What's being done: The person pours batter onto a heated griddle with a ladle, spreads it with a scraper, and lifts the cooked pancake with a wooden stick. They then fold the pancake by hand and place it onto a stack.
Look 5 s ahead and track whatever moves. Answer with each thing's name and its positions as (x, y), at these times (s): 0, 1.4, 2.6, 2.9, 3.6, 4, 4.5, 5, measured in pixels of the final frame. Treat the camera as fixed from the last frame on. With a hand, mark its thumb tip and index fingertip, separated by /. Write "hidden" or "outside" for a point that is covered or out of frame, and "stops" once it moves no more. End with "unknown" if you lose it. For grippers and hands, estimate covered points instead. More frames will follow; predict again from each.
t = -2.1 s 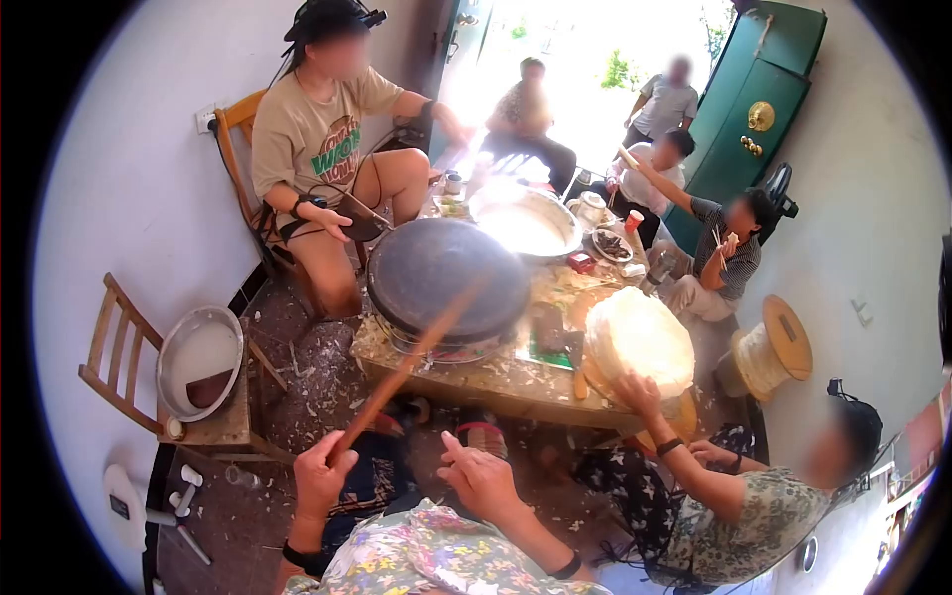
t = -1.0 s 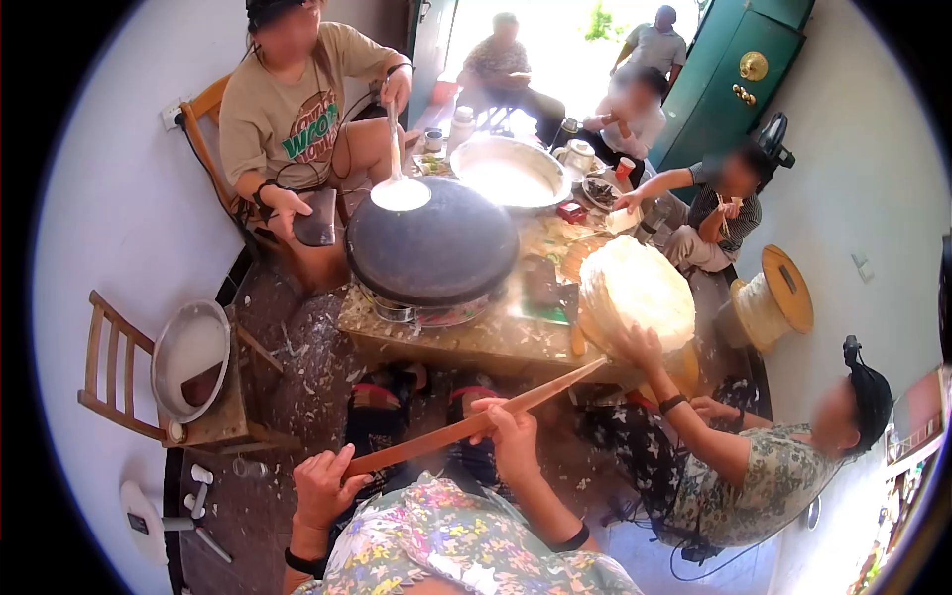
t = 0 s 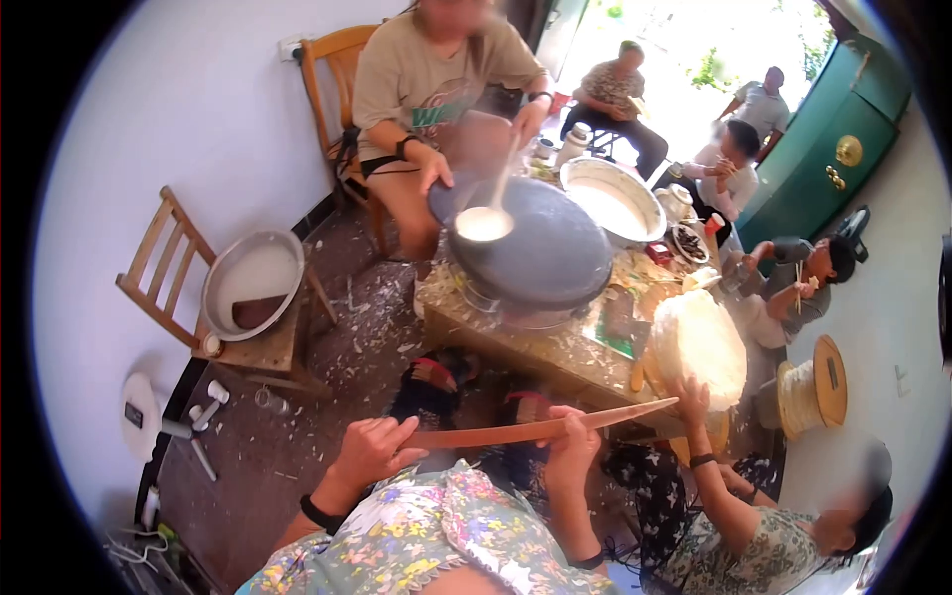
long wooden stick: (516, 433) (519, 437) (521, 431) (525, 435) (234, 373) (242, 356) (239, 330) (252, 328)
left hand: (426, 456)/(413, 422) (430, 456)/(422, 424) (430, 455)/(420, 421) (434, 456)/(430, 425) (241, 380)/(242, 381) (245, 361)/(245, 368) (239, 341)/(241, 342) (247, 334)/(258, 336)
right hand: (571, 416)/(554, 410) (578, 421)/(565, 415) (574, 416)/(561, 410) (555, 425)/(541, 414) (495, 439)/(493, 426) stops

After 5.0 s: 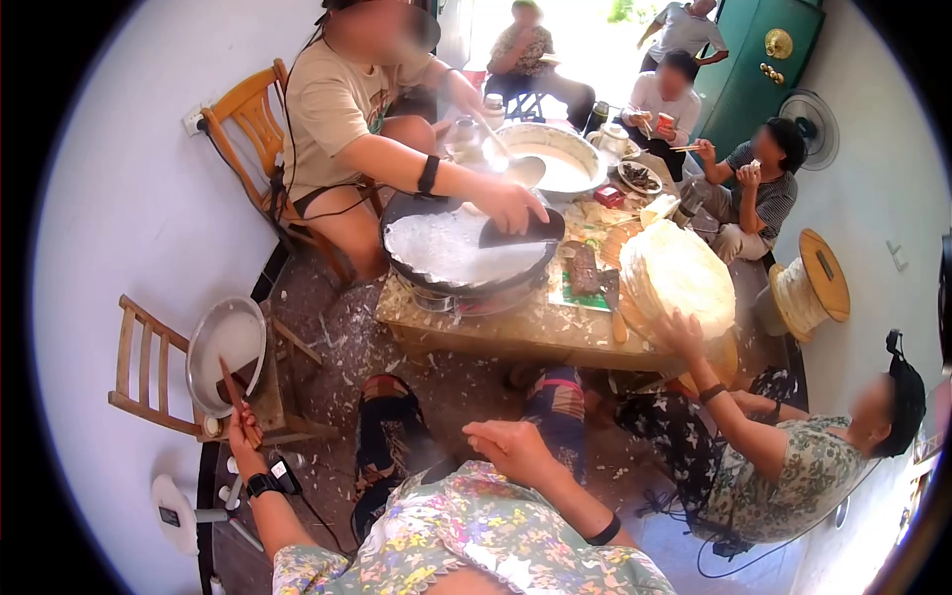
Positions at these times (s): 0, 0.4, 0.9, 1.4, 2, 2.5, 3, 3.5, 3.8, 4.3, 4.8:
left hand: (234, 406)/(244, 404) (245, 418)/(253, 412) (246, 419)/(241, 408) (239, 423)/(237, 415) (240, 429)/(247, 428) (245, 430)/(253, 426) stops

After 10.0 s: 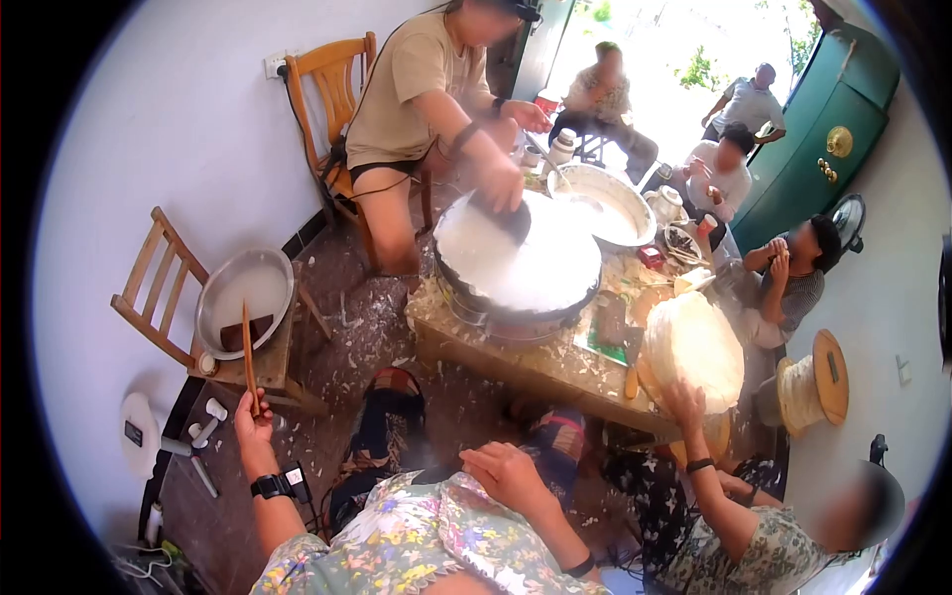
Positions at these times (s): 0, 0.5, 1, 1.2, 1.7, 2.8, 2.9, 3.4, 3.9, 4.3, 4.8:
long wooden stick: (248, 358) (250, 357) (251, 349) (253, 349) (262, 339) (233, 349) (234, 352) (236, 355) (243, 354) (233, 356) (244, 351)
left hand: (246, 390)/(251, 386) (247, 391)/(251, 385) (249, 388)/(252, 382) (252, 387)/(256, 379) (254, 387)/(266, 384) (229, 385)/(223, 376) (232, 390)/(225, 382) (236, 395)/(227, 388) (237, 393)/(230, 385) (232, 394)/(225, 388) (240, 397)/(234, 388)

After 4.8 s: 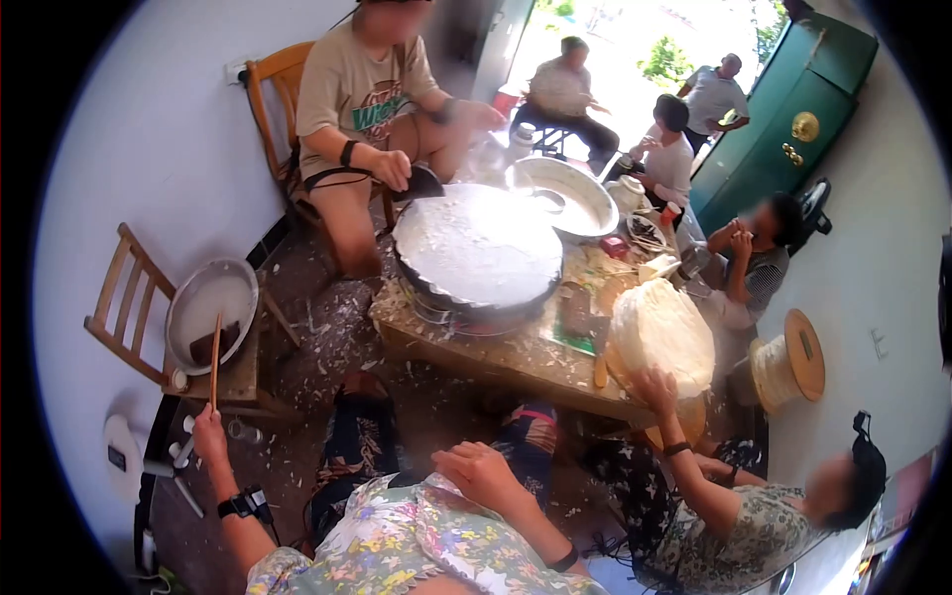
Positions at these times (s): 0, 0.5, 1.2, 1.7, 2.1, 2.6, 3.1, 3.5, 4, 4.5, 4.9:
left hand: (214, 412)/(207, 403) (219, 413)/(211, 405) (221, 412)/(213, 404) (231, 416)/(219, 403) (261, 439)/(259, 428) (225, 398)/(241, 395) (220, 400)/(234, 398) (218, 397)/(219, 399) (209, 395)/(208, 388) (212, 389)/(207, 387) (224, 433)/(232, 439)
right hand: (442, 473)/(438, 460) (439, 472)/(435, 459) (441, 468)/(438, 454) (441, 467)/(439, 456) (441, 469)/(437, 456) (443, 471)/(441, 459) (486, 447)/(487, 434) (555, 437)/(556, 426) (567, 437)/(566, 427) (557, 439)/(560, 426) (552, 438)/(555, 424)

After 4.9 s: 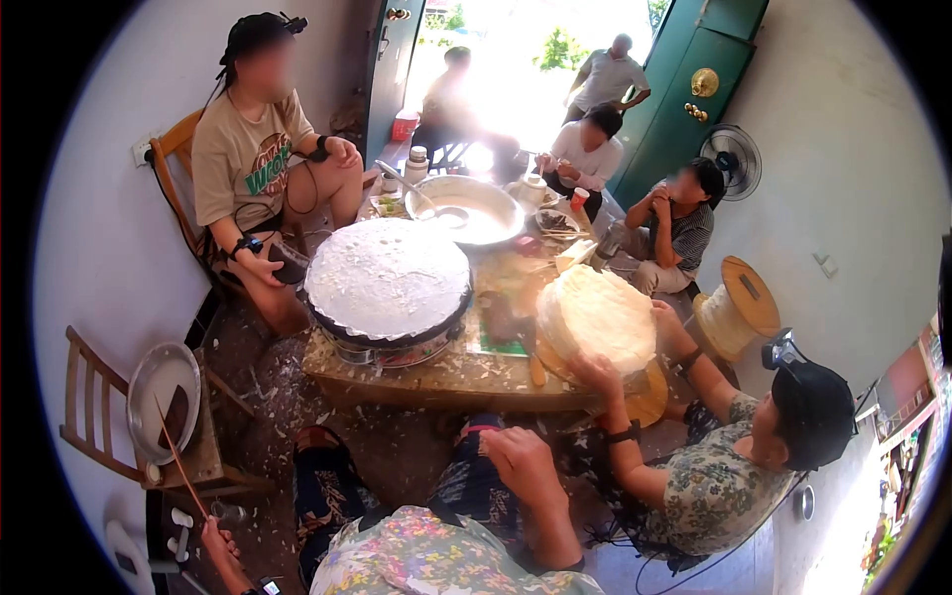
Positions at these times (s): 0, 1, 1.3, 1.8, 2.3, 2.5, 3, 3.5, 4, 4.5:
long wooden stick: (178, 460) (180, 470) (198, 485) (203, 434) (268, 381) (268, 371) (277, 377) (299, 396) (330, 409) (355, 421)
left hand: (205, 514)/(214, 519) (207, 519)/(194, 511) (238, 548)/(229, 545) (241, 520)/(241, 524) (253, 458)/(245, 438) (250, 445)/(243, 425) (249, 452)/(242, 429) (262, 473)/(256, 449) (289, 483)/(283, 457) (307, 496)/(302, 473)
right hand: (486, 450)/(485, 435) (470, 451)/(469, 441) (467, 446)/(465, 438) (439, 445)/(432, 424) (332, 411)/(315, 370) (305, 392)/(292, 353) (296, 377)/(289, 341) (319, 403)/(309, 365) (351, 409)/(349, 375) (370, 428)/(372, 390)

